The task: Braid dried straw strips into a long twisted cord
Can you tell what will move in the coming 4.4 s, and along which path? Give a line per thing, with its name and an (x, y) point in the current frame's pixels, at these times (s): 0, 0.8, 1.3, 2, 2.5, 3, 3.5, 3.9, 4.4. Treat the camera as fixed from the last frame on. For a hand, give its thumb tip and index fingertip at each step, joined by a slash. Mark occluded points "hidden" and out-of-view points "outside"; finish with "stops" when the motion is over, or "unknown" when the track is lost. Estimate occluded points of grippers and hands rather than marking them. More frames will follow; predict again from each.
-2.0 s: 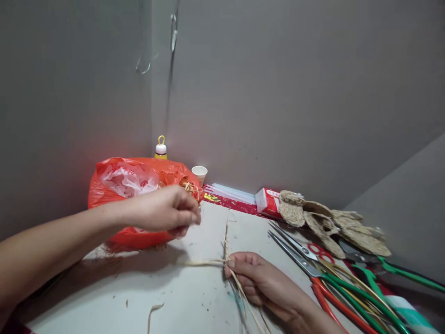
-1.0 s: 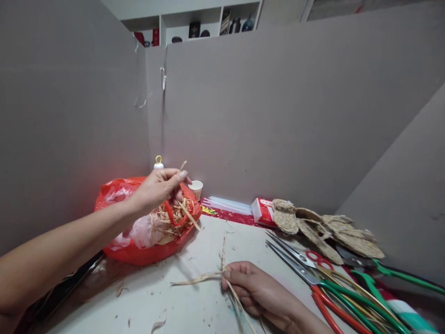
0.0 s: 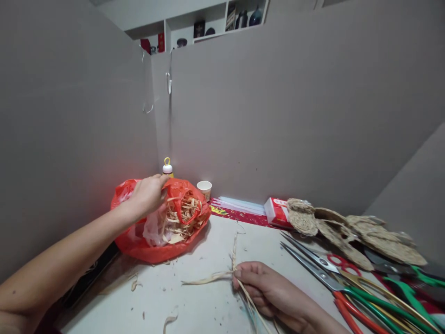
red plastic bag of straw: (161, 221) (163, 224) (164, 226) (168, 221) (176, 230) (168, 224) (173, 229) (172, 226) (170, 224)
right hand: (232, 271)/(237, 286) (234, 277)/(237, 288) (235, 280)/(238, 288) (238, 278)/(239, 287) (236, 277)/(239, 287) (236, 278)/(239, 287) (236, 279)/(239, 289) (235, 277)/(239, 288) (233, 276)/(238, 288)

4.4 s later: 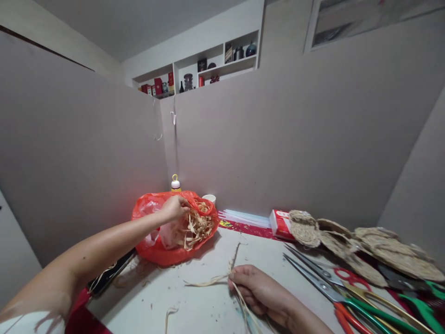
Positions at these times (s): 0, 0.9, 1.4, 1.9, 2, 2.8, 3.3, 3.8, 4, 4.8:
red plastic bag of straw: (175, 228) (169, 220) stops
loose straw strip: hidden (171, 283) (171, 283) (175, 286) (180, 266) (195, 285) (217, 284) hidden hidden hidden
left hand: (190, 211)/(190, 212) (165, 197)/(168, 197) (171, 251)/(178, 256) (173, 280)/(173, 284) (175, 270)/(175, 270) (197, 291)/(197, 291) (236, 272)/(234, 280) (234, 274)/(238, 286) (236, 273)/(238, 286) (236, 277)/(233, 281)
right hand: (228, 276)/(233, 287) (229, 276)/(233, 286) (228, 275)/(233, 287) (228, 275)/(234, 287) (228, 275)/(233, 288) (228, 273)/(234, 285) (229, 269)/(237, 287) (233, 271)/(237, 287) (233, 273)/(238, 289) (238, 281)/(248, 296)

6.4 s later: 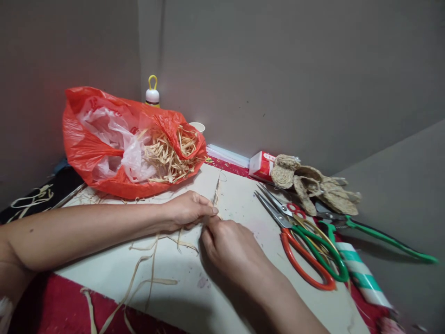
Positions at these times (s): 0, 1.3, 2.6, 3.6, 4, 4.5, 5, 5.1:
braided straw cord: (214, 212) (210, 214) (209, 210) (207, 214) (206, 215) (211, 210) stops
scissors with orange and green handles: (286, 225) (284, 223) (286, 271) (227, 220) (217, 205) (274, 215) (258, 249) (256, 254)
left hand: (224, 210)/(214, 218) (215, 215)/(210, 224) (210, 213)/(199, 216) (215, 219)/(210, 224) (214, 218)/(212, 223) (214, 207)/(206, 210) (220, 212)/(209, 213) (220, 214)/(208, 214)
right hand: (211, 228)/(209, 236) (299, 252)/(291, 243) (282, 301)/(284, 283) (221, 248)/(230, 248) (212, 228)/(219, 226) (249, 233)/(260, 232) (255, 277)/(263, 253) (258, 281)/(264, 261)

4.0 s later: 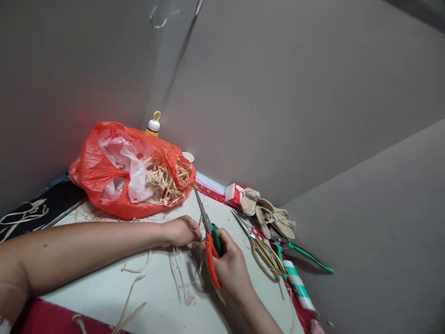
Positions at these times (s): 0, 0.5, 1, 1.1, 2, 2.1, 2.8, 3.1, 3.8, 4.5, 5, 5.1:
scissors with orange and green handles: (209, 229) (248, 239) (236, 269) (234, 273) (232, 272) (231, 273) (245, 273) (243, 260) (241, 255) stops
left hand: (205, 241)/(202, 244) (204, 230)/(197, 232) (210, 235)/(201, 236) (210, 237)/(200, 236) (208, 237)/(200, 237) (208, 236)/(200, 237) (208, 234)/(201, 237) (210, 234)/(203, 237) (209, 234)/(204, 241) (200, 228)/(198, 236) stops
right hand: (203, 249)/(210, 247) (231, 254)/(238, 253) (233, 294)/(239, 272) (235, 298)/(240, 279) (229, 291)/(237, 285) (229, 291)/(237, 286) (241, 288)/(247, 293) (248, 275)/(255, 277) (217, 255)/(221, 261) (194, 244)/(203, 252) (192, 243)/(194, 247) (193, 242)/(194, 246)

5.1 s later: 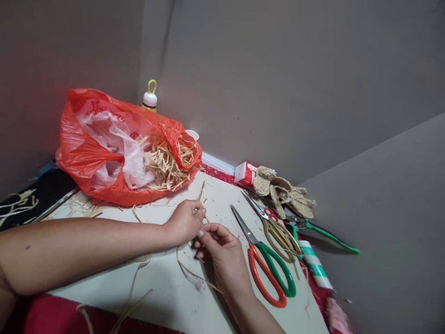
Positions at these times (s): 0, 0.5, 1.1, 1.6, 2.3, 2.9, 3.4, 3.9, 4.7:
braided straw cord: (204, 220) (206, 217) (208, 217) (211, 216) (216, 219) (215, 217) (213, 217) (214, 215) (216, 216)
left hand: (207, 210)/(203, 219) (208, 209)/(203, 218) (210, 209)/(205, 219) (216, 215)/(209, 227) (218, 224)/(220, 233) (217, 223)/(219, 234) (218, 223)/(218, 233) (220, 223)/(221, 229) (221, 218)/(216, 227)
right hand: (199, 228)/(201, 231) (201, 228)/(204, 232) (213, 226)/(214, 227) (234, 211)/(234, 218) (225, 219)/(225, 223) (217, 217)/(221, 223) (215, 218)/(216, 222) unknown

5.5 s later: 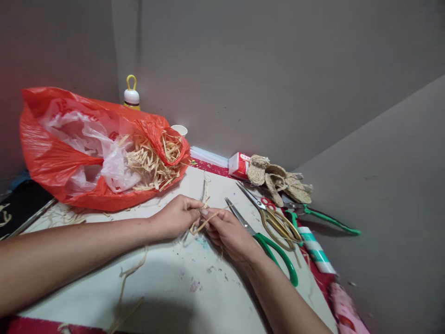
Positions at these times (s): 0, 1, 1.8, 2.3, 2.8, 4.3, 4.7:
left hand: (207, 216)/(211, 224) (214, 214)/(213, 217) (206, 212)/(200, 220) (200, 218)/(195, 227) (186, 233)/(193, 233) (200, 212)/(197, 223) (209, 215)/(205, 227)
right hand: (202, 209)/(210, 228) (208, 212)/(202, 228) (205, 214)/(216, 230) (203, 218)/(209, 234) stops

